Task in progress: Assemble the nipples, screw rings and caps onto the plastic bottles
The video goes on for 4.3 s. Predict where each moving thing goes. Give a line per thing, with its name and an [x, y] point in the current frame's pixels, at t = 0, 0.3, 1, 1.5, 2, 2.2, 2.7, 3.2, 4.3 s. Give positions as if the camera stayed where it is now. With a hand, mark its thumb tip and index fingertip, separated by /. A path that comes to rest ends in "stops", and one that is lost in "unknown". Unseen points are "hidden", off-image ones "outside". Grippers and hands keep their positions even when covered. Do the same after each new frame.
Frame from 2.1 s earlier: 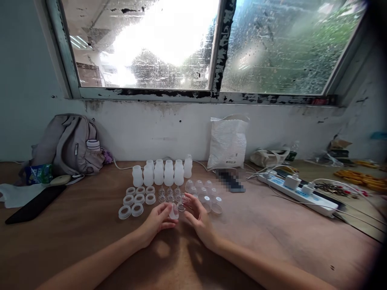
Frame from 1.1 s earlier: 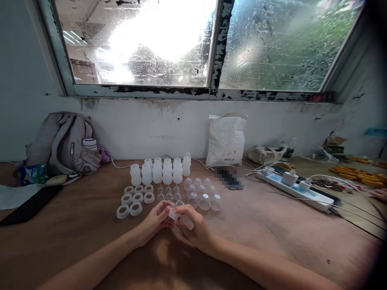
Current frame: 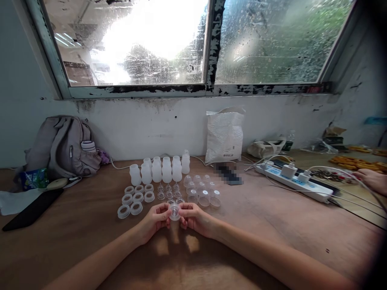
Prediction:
translucent screw ring: [174, 212] [175, 212] [174, 216] [175, 214] [175, 216] [176, 220] [175, 216] [172, 217] [169, 221]
clear silicone nipple: [174, 213] [175, 214] [174, 219] [176, 221] [177, 224] [179, 228] [177, 219] [173, 219] [170, 220]
left hand: [173, 211]/[175, 211] [173, 211]/[174, 212] [173, 213]/[174, 217] [173, 215]/[174, 215] [176, 222]/[176, 218] [177, 228]/[177, 221] [175, 216]/[177, 213] [172, 208]/[174, 207] [175, 231]/[175, 215]
right hand: [179, 213]/[178, 212] [179, 214]/[178, 214] [181, 218]/[179, 218] [181, 208]/[180, 213] [180, 212]/[183, 215] [180, 214]/[183, 218] [180, 208]/[177, 206] [181, 172]/[180, 166] [175, 158]/[177, 156]

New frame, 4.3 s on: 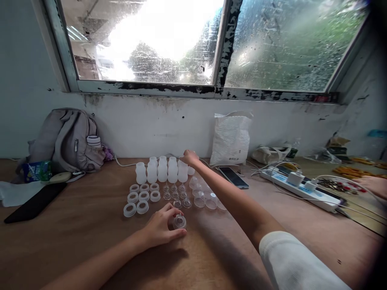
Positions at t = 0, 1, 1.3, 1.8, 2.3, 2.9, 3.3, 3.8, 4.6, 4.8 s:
translucent screw ring: [178, 222] [179, 217] [175, 205] [175, 201] [179, 205] [183, 205] [186, 203] [188, 211] [189, 210] [190, 204]
clear silicone nipple: [179, 222] [178, 215] [171, 202] [171, 197] [175, 202] [180, 199] [183, 196] [187, 205] [190, 206] [193, 199]
frosted plastic bottle: [182, 163] [186, 149] [197, 216] [189, 218] [189, 219] [192, 220] [192, 218] [190, 223] [191, 229] [184, 225]
left hand: [185, 233]/[184, 217] [181, 219]/[180, 212] [174, 204]/[175, 199] [171, 196]/[177, 196] [177, 207]/[179, 199] [182, 211]/[177, 189] [180, 207]/[181, 197] [186, 217]/[185, 205] [197, 237]/[194, 215] [191, 226]/[191, 218]
right hand: [181, 159]/[184, 156] [185, 147]/[191, 140] [193, 201]/[195, 195] [183, 236]/[180, 214] [183, 233]/[180, 219] [185, 234]/[182, 219] [186, 232]/[184, 221] [182, 239]/[177, 218] [194, 220]/[190, 198] [197, 206]/[188, 198]

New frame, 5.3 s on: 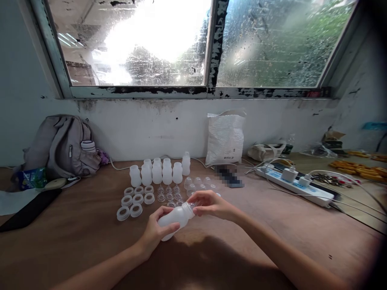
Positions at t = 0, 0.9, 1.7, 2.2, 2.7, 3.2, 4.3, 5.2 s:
translucent screw ring: [187, 211] [189, 214] [189, 217] [193, 223] [198, 231] [182, 205] [183, 207] [188, 219]
clear silicone nipple: [193, 207] [195, 211] hidden hidden hidden [188, 201] [189, 203] [194, 219]
frosted plastic bottle: [173, 223] [173, 224] [173, 219] [183, 230] [184, 230] [168, 217] [168, 218] [170, 225]
clear dome cap: [194, 201] [194, 201] [194, 201] [194, 201] [194, 201] [194, 201] [191, 201] [195, 219]
left hand: [179, 223]/[176, 214] [180, 225]/[178, 217] [175, 230]/[175, 210] [174, 232]/[187, 225] [177, 241]/[187, 225] [172, 212]/[174, 210] [174, 214]/[174, 211] [176, 226]/[175, 218]
right hand: [193, 211]/[189, 206] [193, 223]/[185, 208] [186, 212]/[189, 220] [191, 245]/[192, 234] [194, 250]/[202, 248] [196, 200]/[191, 192] [191, 195]/[190, 196] [195, 215]/[192, 213]

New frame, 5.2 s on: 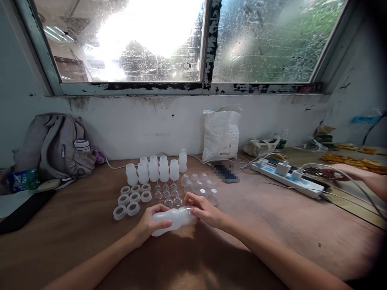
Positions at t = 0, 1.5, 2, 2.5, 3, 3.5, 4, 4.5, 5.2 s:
translucent screw ring: [184, 215] [188, 238] [189, 233] [187, 223] [177, 206] [192, 135] hidden hidden [173, 156]
clear silicone nipple: [190, 214] [196, 238] [196, 232] [194, 221] [184, 202] [198, 132] hidden hidden hidden
frosted plastic bottle: [167, 222] [169, 241] [171, 236] [170, 229] [163, 218] [180, 143] [174, 159] stops
clear dome cap: [192, 215] [196, 238] [197, 232] [196, 221] [184, 202] [198, 132] [174, 149] [172, 151] [172, 152]
left hand: [173, 222]/[171, 215] [165, 219]/[173, 232] [167, 218]/[174, 229] [165, 213]/[172, 220] [159, 205]/[162, 205] [160, 206]/[162, 203] [162, 211]/[162, 211] [162, 212]/[163, 212] [141, 197]/[143, 197]
right hand: [191, 211]/[188, 209] [184, 215]/[186, 227] [184, 210]/[188, 223] [188, 199]/[188, 211] [186, 196]/[182, 194] [198, 131]/[197, 125] [171, 147]/[171, 146] [174, 153]/[171, 150] [174, 197]/[171, 198]

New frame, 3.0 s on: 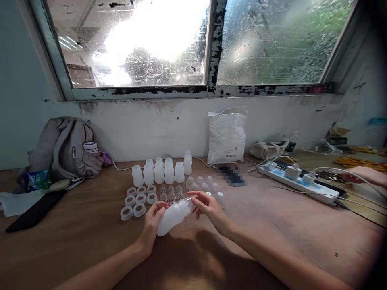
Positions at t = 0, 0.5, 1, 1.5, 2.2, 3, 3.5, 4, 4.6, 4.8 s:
translucent screw ring: [184, 208] [198, 138] hidden hidden [179, 158] stops
clear silicone nipple: [190, 205] [204, 134] hidden hidden hidden hidden hidden hidden hidden hidden
frosted plastic bottle: [170, 219] [186, 146] [179, 161] stops
clear dome cap: [190, 204] [204, 134] [179, 151] [178, 153] stops
translucent screw ring: [139, 209] [139, 209] [139, 209] [139, 209] [144, 214] [150, 221] [169, 207] [168, 211] [169, 207] [169, 206]
clear silicone nipple: [174, 204] [174, 204] [174, 204] [174, 204] [174, 204] [171, 216] [177, 209] [171, 209] [170, 207] [170, 206]
left hand: [166, 206]/[168, 207] [166, 208]/[168, 204] [168, 212]/[169, 213] [168, 214]/[169, 213] [148, 198]/[149, 198] [154, 223]/[150, 215] [170, 214]/[170, 202] [171, 217]/[169, 204] [170, 214]/[168, 201] [170, 213]/[166, 203]
right hand: [193, 198]/[188, 196] [204, 133]/[203, 128] [176, 150]/[177, 149] [179, 155]/[176, 153] [180, 199]/[177, 200] [172, 215]/[174, 212] [174, 215]/[175, 210] [173, 217]/[173, 205] [178, 219]/[172, 203] [177, 218]/[173, 202]

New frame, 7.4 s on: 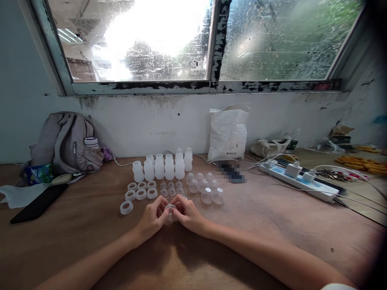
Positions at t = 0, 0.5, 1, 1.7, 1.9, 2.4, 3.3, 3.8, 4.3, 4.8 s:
translucent screw ring: [170, 211] [170, 213] [170, 210] [170, 213] [170, 214] [165, 215] [171, 216] [170, 211] [168, 204] [166, 203]
clear silicone nipple: [170, 211] [170, 213] [170, 209] [170, 211] [170, 212] [167, 211] [171, 213] [169, 208] [168, 202] [166, 202]
left hand: [170, 208]/[169, 209] [170, 210]/[168, 212] [169, 210]/[168, 207] [167, 212]/[170, 211] [168, 214]/[169, 214] [164, 211]/[164, 211] [171, 209]/[173, 204] [172, 210]/[174, 205] [167, 202]/[171, 197] [165, 200]/[170, 196]
right hand: [173, 209]/[172, 209] [172, 211]/[172, 211] [175, 212]/[172, 206] [175, 214]/[173, 210] [175, 216]/[174, 213] [172, 222]/[166, 215] [172, 202]/[178, 210] [173, 204]/[176, 211] [174, 182]/[175, 187] [164, 153]/[170, 153]

